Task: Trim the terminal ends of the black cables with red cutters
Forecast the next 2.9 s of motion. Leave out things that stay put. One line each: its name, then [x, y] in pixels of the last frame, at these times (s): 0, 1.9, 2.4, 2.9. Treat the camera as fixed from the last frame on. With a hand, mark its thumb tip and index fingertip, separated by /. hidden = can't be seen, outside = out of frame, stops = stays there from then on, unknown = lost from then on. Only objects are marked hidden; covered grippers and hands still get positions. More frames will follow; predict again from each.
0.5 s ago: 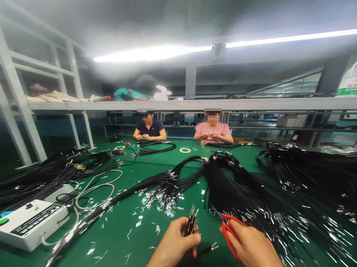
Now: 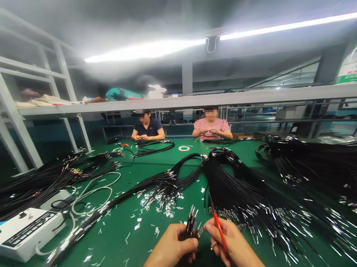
red-handled cutters: [219, 226] hidden hidden [221, 239]
small bunch of black cables: [191, 227] [182, 218] [182, 219] [184, 222]
left hand: [199, 244]/[197, 241] [192, 223]/[191, 227] [192, 222]/[191, 230] [194, 228]/[193, 239]

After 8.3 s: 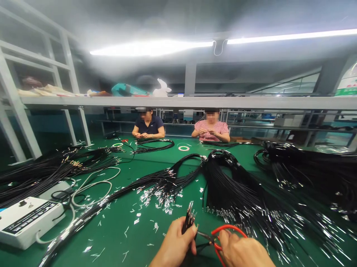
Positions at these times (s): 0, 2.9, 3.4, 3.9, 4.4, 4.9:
red-handled cutters: hidden hidden hidden [208, 238] [215, 235] [212, 246]
small bunch of black cables: [189, 222] [180, 212] [179, 212] [175, 212] [190, 228] [193, 234]
left hand: [200, 222]/[196, 232] [190, 208]/[188, 218] [189, 210]/[190, 220] [186, 213]/[188, 224] [200, 239]/[204, 254] [204, 253]/[203, 264]

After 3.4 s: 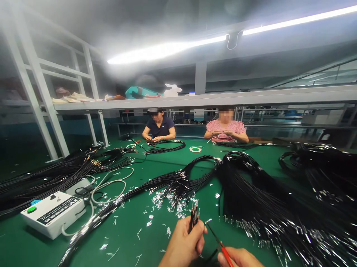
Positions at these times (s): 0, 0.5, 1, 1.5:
red-handled cutters: hidden [229, 255] [238, 254] outside
small bunch of black cables: [194, 220] [189, 221] [207, 241] [211, 249]
left hand: [205, 220]/[206, 231] [202, 223]/[205, 237] [220, 257]/outside outside

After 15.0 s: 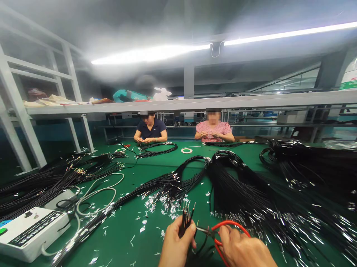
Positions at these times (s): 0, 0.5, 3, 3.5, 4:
left hand: [198, 222]/[195, 230] [195, 218]/[194, 227] [197, 219]/[195, 227] [195, 216]/[197, 227] [196, 221]/[198, 237]

